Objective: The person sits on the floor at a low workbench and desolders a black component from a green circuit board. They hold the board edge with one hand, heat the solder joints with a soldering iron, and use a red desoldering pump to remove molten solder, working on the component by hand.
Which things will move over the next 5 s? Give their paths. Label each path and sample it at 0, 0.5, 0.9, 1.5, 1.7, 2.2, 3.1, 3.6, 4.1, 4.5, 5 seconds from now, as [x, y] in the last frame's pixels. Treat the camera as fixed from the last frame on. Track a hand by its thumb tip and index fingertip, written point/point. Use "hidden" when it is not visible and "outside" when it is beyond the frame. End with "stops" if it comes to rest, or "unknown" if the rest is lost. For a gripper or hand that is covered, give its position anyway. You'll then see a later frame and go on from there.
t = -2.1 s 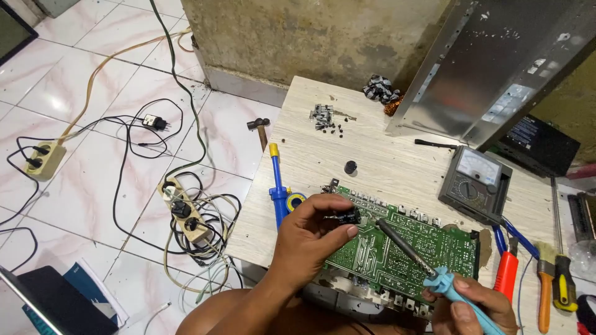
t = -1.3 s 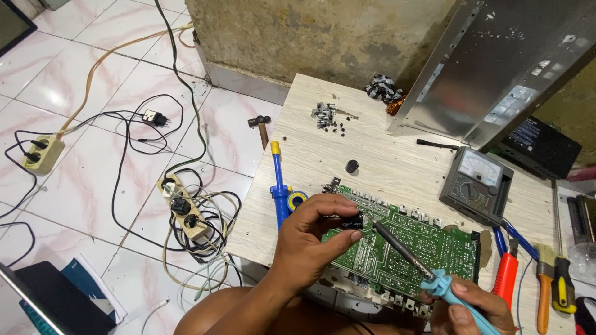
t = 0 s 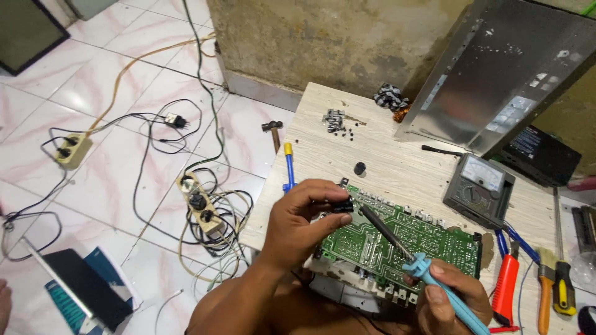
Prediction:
light blue soldering iron: [418, 266] [411, 300] [435, 248] [408, 258] [405, 258] [405, 258] [387, 220] [417, 244] [409, 244] [409, 242] [426, 235]
black cylindrical capacitor: [341, 205] [330, 195] [322, 188] [321, 192] [321, 191] [322, 192] [316, 182] [324, 187] [326, 189] [326, 189] [323, 183]
left hand: [346, 222]/[341, 201] [285, 213]/[282, 204] [323, 206]/[318, 181] [324, 208]/[316, 192] [325, 208]/[317, 192] [325, 209]/[316, 193] [320, 201]/[311, 180] [327, 205]/[310, 187] [330, 207]/[314, 189] [331, 207]/[313, 193] [329, 197]/[315, 191]
right hand: [434, 292]/[439, 275] [382, 216]/[382, 208] [449, 282]/[450, 263] [420, 287]/[419, 261] [418, 286]/[418, 260] [416, 286]/[418, 261] [404, 243]/[398, 231] [434, 270]/[436, 252] [432, 266]/[429, 249] [433, 259]/[426, 246] [449, 251]/[438, 240]

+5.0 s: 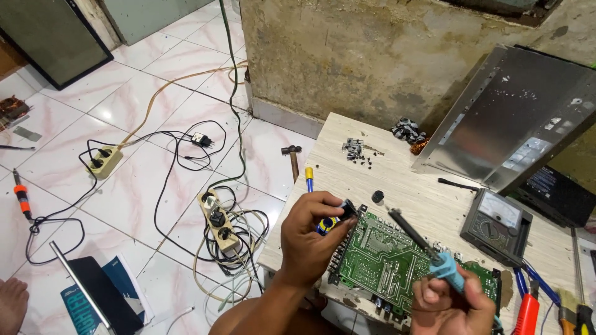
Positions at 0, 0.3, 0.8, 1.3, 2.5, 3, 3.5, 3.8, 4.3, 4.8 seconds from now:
light blue soldering iron: [443, 266] [422, 265] [437, 264] [418, 274] [279, 157] [287, 158] [294, 164] stops
black cylindrical capacitor: [346, 209] [341, 207] hidden hidden hidden hidden hidden [325, 174] [439, 290] [421, 272]
red utility knife: [528, 313] [528, 313] [528, 313] [528, 313] [528, 313] [528, 313] [536, 297] outside outside [553, 263]
left hand: [352, 223]/[339, 217] [348, 223]/[331, 208] [389, 270]/[385, 269] outside/[428, 331] [276, 170]/[271, 176] [289, 170]/[278, 176] [282, 152]/[281, 161] [325, 168]/[330, 160] [440, 282]/[444, 278] [419, 285]/[425, 261]
right hand: [467, 284]/[457, 272] [450, 280]/[449, 269] [465, 292]/[453, 269] [414, 294]/[415, 287] [545, 307]/[558, 317] unknown

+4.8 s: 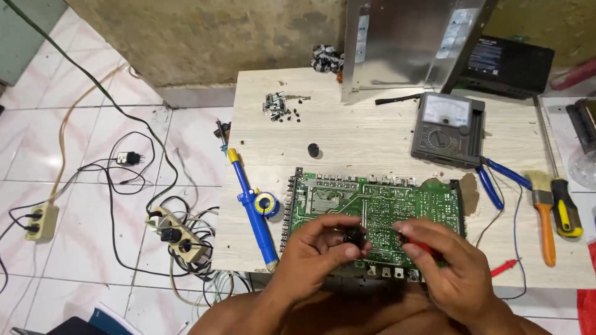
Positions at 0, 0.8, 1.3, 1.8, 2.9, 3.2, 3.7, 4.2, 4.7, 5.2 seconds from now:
black cylindrical capacitor: [354, 236] [361, 252] [358, 249] [360, 250] [361, 250] [359, 252] [360, 256] [363, 255] stops
red utility knife: [422, 247] [441, 296] [441, 307] hidden [418, 300] [407, 294] hidden hidden hidden hidden
left hand: [353, 253]/[356, 221] [370, 271]/[359, 240] [367, 267]/[356, 238] [367, 272]/[358, 236] [363, 270]/[358, 242] [363, 271]/[356, 243] [363, 275]/[354, 248] [365, 273]/[360, 243] [362, 272]/[359, 244] [361, 270]/[359, 243]
right hand: [407, 253]/[406, 232] [403, 276]/[388, 257] [399, 273]/[386, 255] [400, 273]/[390, 254] [401, 272]/[403, 245] [396, 272]/[395, 249] [398, 274]/[393, 252] [408, 274]/[412, 250] [402, 278]/[404, 256] [401, 277]/[399, 253]

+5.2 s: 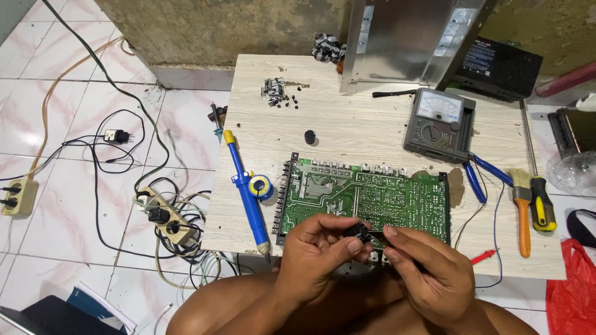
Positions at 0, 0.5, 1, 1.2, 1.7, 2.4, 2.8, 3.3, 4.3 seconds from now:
left hand: [355, 248]/[354, 223] [355, 251]/[353, 224] [357, 254]/[352, 227] [357, 254]/[350, 227] [355, 251]/[351, 227] [355, 248]/[354, 224] [354, 242]/[355, 226] [354, 240]/[358, 225] [357, 251]/[344, 230]
right hand: [390, 256]/[391, 233] [402, 255]/[407, 233] [391, 258]/[393, 238] [392, 256]/[393, 237] [393, 257]/[388, 235] [397, 253]/[402, 232] [392, 254]/[393, 235] [390, 255]/[388, 235] [388, 251]/[384, 238]

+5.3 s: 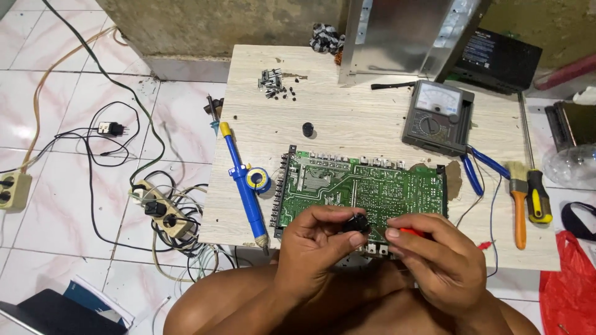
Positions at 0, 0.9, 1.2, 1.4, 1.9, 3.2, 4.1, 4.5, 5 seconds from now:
red utility knife: [413, 234] [428, 222] [411, 238] [412, 237] [419, 232] [412, 238] [411, 238] [416, 238] [438, 219]
right hand: [393, 252]/[390, 234] [404, 236]/[403, 222] [383, 252]/[381, 238] [385, 249]/[381, 235] [397, 247]/[393, 231] [389, 253]/[387, 239] [387, 254]/[387, 241] [390, 249]/[386, 237] [417, 233]/[417, 224]

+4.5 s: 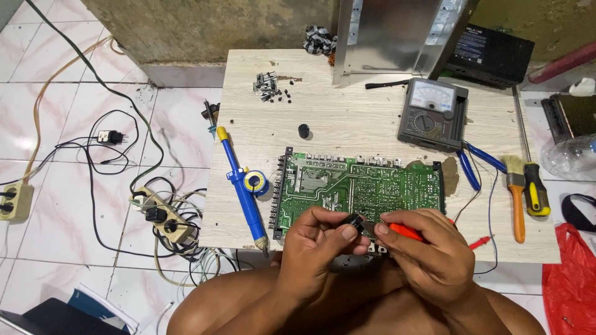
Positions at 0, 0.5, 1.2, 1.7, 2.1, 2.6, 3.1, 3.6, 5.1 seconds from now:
red utility knife: [408, 233] [430, 213] [409, 232] [419, 219] [405, 232] [415, 223] [409, 233] [413, 228] [405, 230]
left hand: [348, 233]/[346, 220] [347, 231]/[347, 223] [347, 229]/[350, 222] [349, 228]/[350, 224] [350, 231]/[350, 221] [351, 232]/[350, 224] [353, 239]/[339, 223] [357, 243]/[337, 228] [344, 220]/[353, 214]
right hand: [383, 245]/[378, 233] [410, 228]/[410, 219] [382, 245]/[378, 231] [400, 233]/[396, 222] [384, 248]/[380, 234] [389, 230]/[381, 220] [384, 247]/[381, 234] [391, 239]/[380, 226] [385, 246]/[382, 233]

